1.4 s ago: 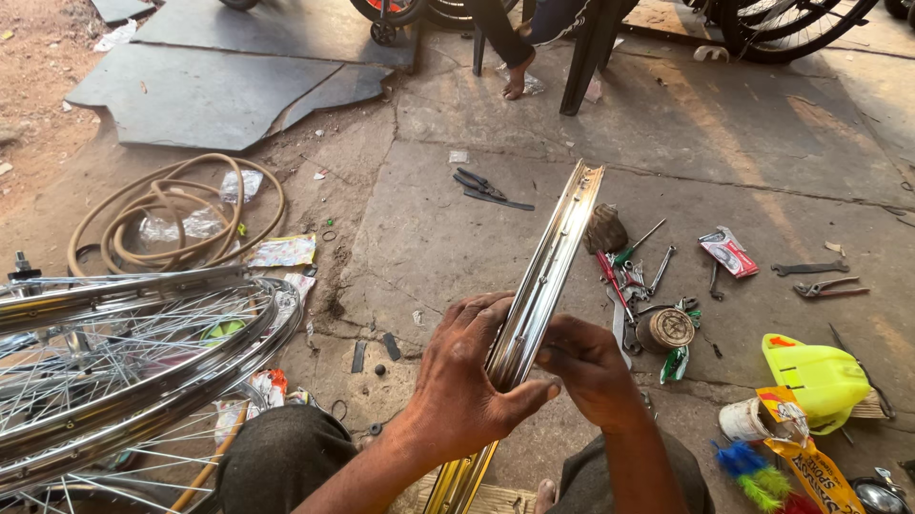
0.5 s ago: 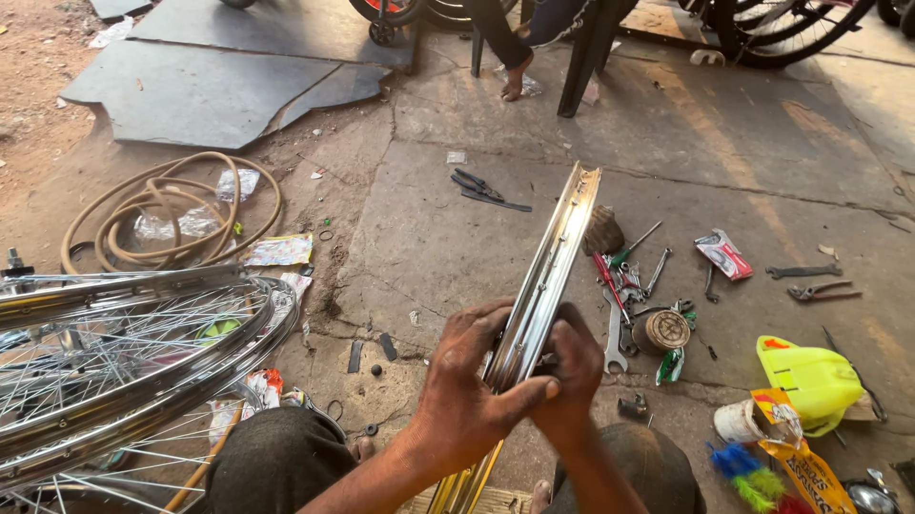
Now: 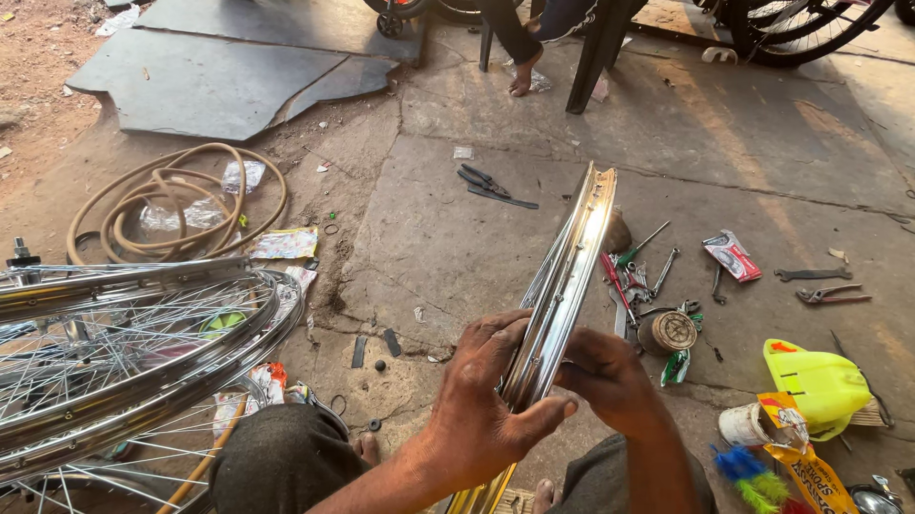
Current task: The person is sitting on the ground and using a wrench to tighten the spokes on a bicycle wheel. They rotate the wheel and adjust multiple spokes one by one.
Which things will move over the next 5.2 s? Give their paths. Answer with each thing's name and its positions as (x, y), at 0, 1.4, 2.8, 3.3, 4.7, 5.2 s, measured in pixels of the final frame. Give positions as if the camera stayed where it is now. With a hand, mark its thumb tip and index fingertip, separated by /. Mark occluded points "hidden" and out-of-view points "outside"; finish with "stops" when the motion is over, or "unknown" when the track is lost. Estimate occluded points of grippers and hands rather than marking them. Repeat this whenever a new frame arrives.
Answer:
left hand: (565, 407)/(537, 323) (555, 395)/(534, 310) (551, 383)/(517, 301) (553, 385)/(525, 301) (547, 407)/(526, 318) (556, 402)/(518, 302)
right hand: (558, 378)/(549, 350) (525, 348)/(534, 319) (533, 366)/(531, 348) (551, 377)/(540, 343) (552, 385)/(537, 366) (502, 349)/(521, 320)

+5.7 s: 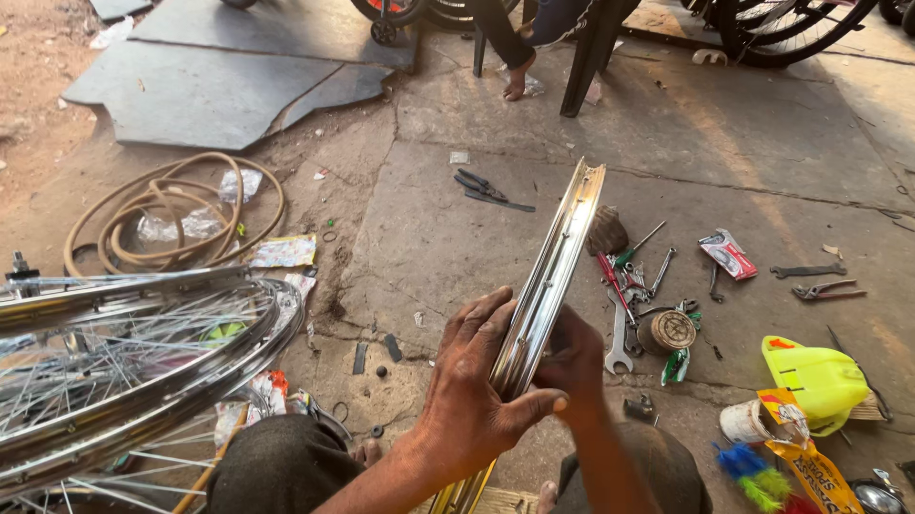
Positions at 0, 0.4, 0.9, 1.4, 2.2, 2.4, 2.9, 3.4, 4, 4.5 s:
chrome spoked bicycle wheel: (526, 333) (527, 333) (534, 332) (527, 331) (545, 328) (538, 335) (547, 333) (526, 333) (530, 333) (539, 321)
left hand: (566, 400)/(513, 299) (568, 406)/(517, 296) (572, 404)/(523, 301) (515, 352)/(518, 321) (526, 362)/(529, 348) (519, 357)/(526, 342) (525, 366)/(522, 348) (514, 353)/(516, 320) (514, 363)/(504, 316) (525, 378)/(538, 325)
right hand: (514, 350)/(526, 314) (541, 366)/(526, 345) (497, 354)/(490, 322) (541, 363)/(544, 347) (546, 330)/(545, 300) (546, 313)/(558, 300) (587, 287)/(585, 277) (535, 357)/(538, 340) (559, 317)/(537, 310) (561, 338)/(537, 318)

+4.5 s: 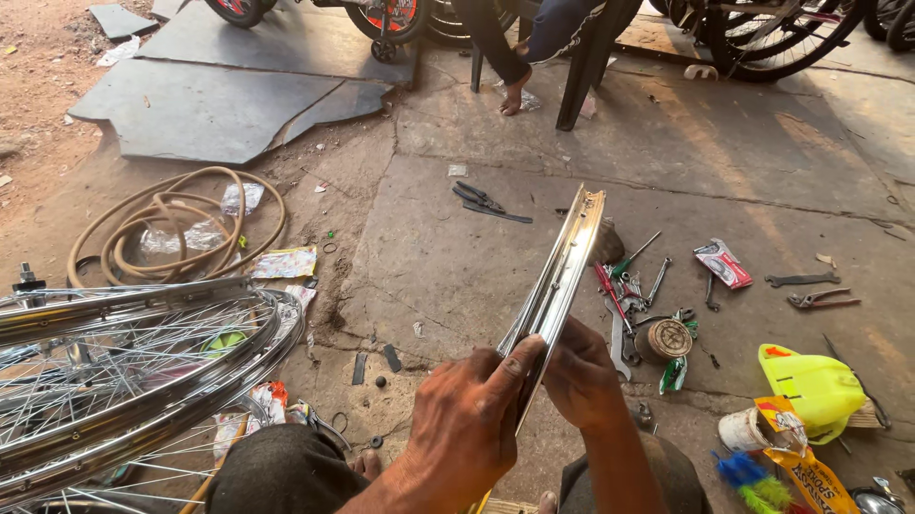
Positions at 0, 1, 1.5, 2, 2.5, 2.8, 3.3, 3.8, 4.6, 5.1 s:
chrome spoked bicycle wheel: (535, 331) (526, 346) (534, 347) (542, 344) (543, 347) (533, 344) (527, 346) (536, 343) (507, 352) (532, 361)
left hand: (522, 388)/(534, 336) (511, 377)/(502, 313) (557, 410)/(516, 325) (547, 412)/(528, 332) (551, 386)/(535, 333) (521, 361)/(524, 325) (517, 353)/(518, 322) (524, 357)/(525, 328) (512, 315)/(505, 283) (556, 396)/(533, 336)
right hand: (558, 348)/(534, 328) (556, 322)/(536, 316) (554, 322)/(555, 311) (547, 360)/(542, 354) (556, 382)/(552, 357) (531, 386)/(526, 363) (535, 372)/(526, 358) (519, 395)/(509, 346) (514, 401)/(508, 386) (563, 304)/(556, 308)

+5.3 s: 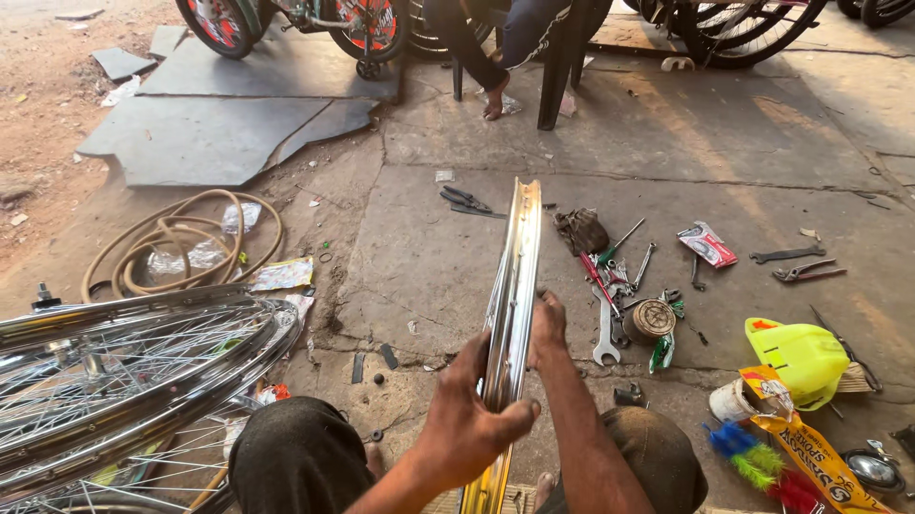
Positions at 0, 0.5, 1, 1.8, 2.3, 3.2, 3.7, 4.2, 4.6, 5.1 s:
chrome spoked bicycle wheel: (506, 343) (517, 356) (489, 361) (471, 354) (464, 360) (464, 348) (476, 358) (486, 356) (482, 335) (476, 331)
left hand: (515, 414)/(502, 353) (527, 467)/(498, 382) (493, 467)/(461, 389) (456, 386)/(456, 349) (451, 391)/(457, 358) (448, 392)/(458, 361) (448, 404)/(451, 369) (449, 368)/(462, 345) (469, 338)/(473, 305) (462, 358)/(467, 320)
right hand: (528, 297)/(525, 295) (558, 285)/(532, 276) (529, 306)/(524, 306) (493, 382)/(479, 367) (476, 413)/(459, 387) (500, 361)/(504, 348) (502, 338)/(491, 324) (477, 350)/(480, 326) (471, 348)/(481, 345) (492, 389)/(476, 372)

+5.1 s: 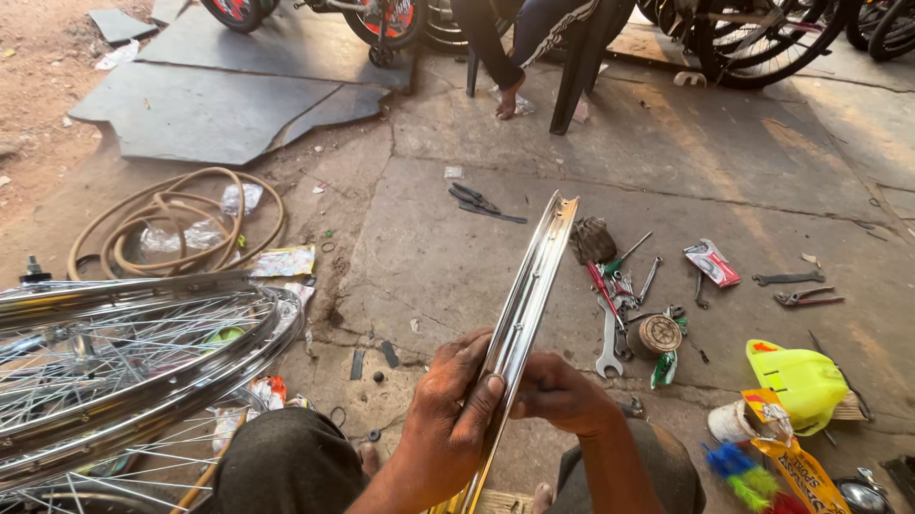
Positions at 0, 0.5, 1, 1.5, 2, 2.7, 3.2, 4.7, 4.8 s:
chrome spoked bicycle wheel: (509, 350) (527, 358) (513, 357) (505, 356) (496, 360) (496, 354) (511, 355) (492, 361) (493, 362)
left hand: (493, 378)/(499, 336) (512, 392)/(514, 348) (501, 383)/(509, 345) (492, 379)/(498, 342) (485, 381)/(491, 345) (499, 343)/(496, 307) (498, 386)/(501, 344) (474, 388)/(487, 342) (474, 388)/(485, 339)
right hand: (513, 407)/(496, 388) (538, 414)/(516, 398) (515, 416)/(502, 377) (484, 408)/(492, 355) (480, 386)/(476, 378) (531, 352)/(526, 330) (502, 414)/(504, 367) (508, 392)/(502, 371) (515, 374)/(500, 356)

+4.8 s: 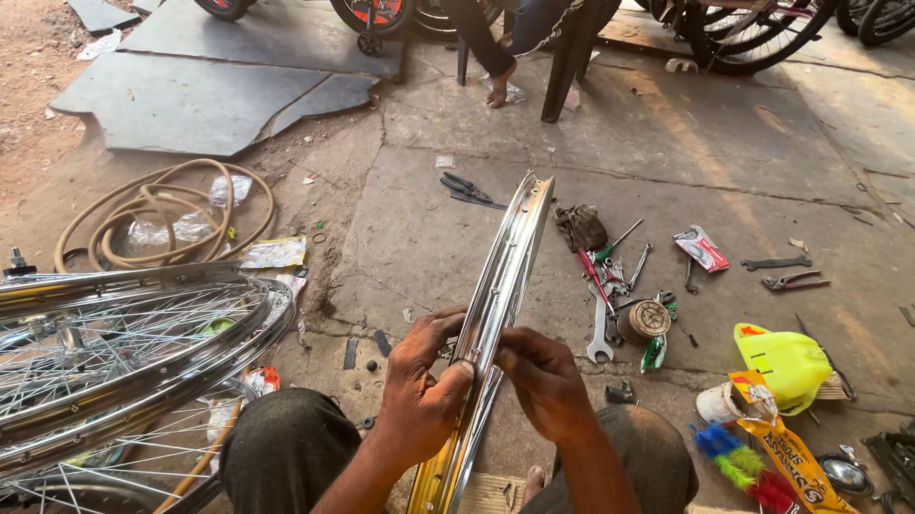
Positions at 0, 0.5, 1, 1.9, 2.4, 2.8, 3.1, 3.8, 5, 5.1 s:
left hand: (465, 365)/(475, 318) (467, 364)/(479, 319) (479, 350)/(485, 322) (475, 381)/(483, 326) (478, 388)/(485, 337) (507, 387)/(479, 328) (487, 440)/(473, 366) (474, 350)/(480, 335) stops
right hand: (505, 354)/(491, 336) (471, 350)/(491, 363) (469, 367)/(484, 337) (507, 355)/(490, 327) (484, 341)/(494, 341) (492, 381)/(490, 359) (487, 408)/(469, 391) (450, 402)/(451, 388) (457, 416)/(462, 398) (475, 421)/(468, 398)

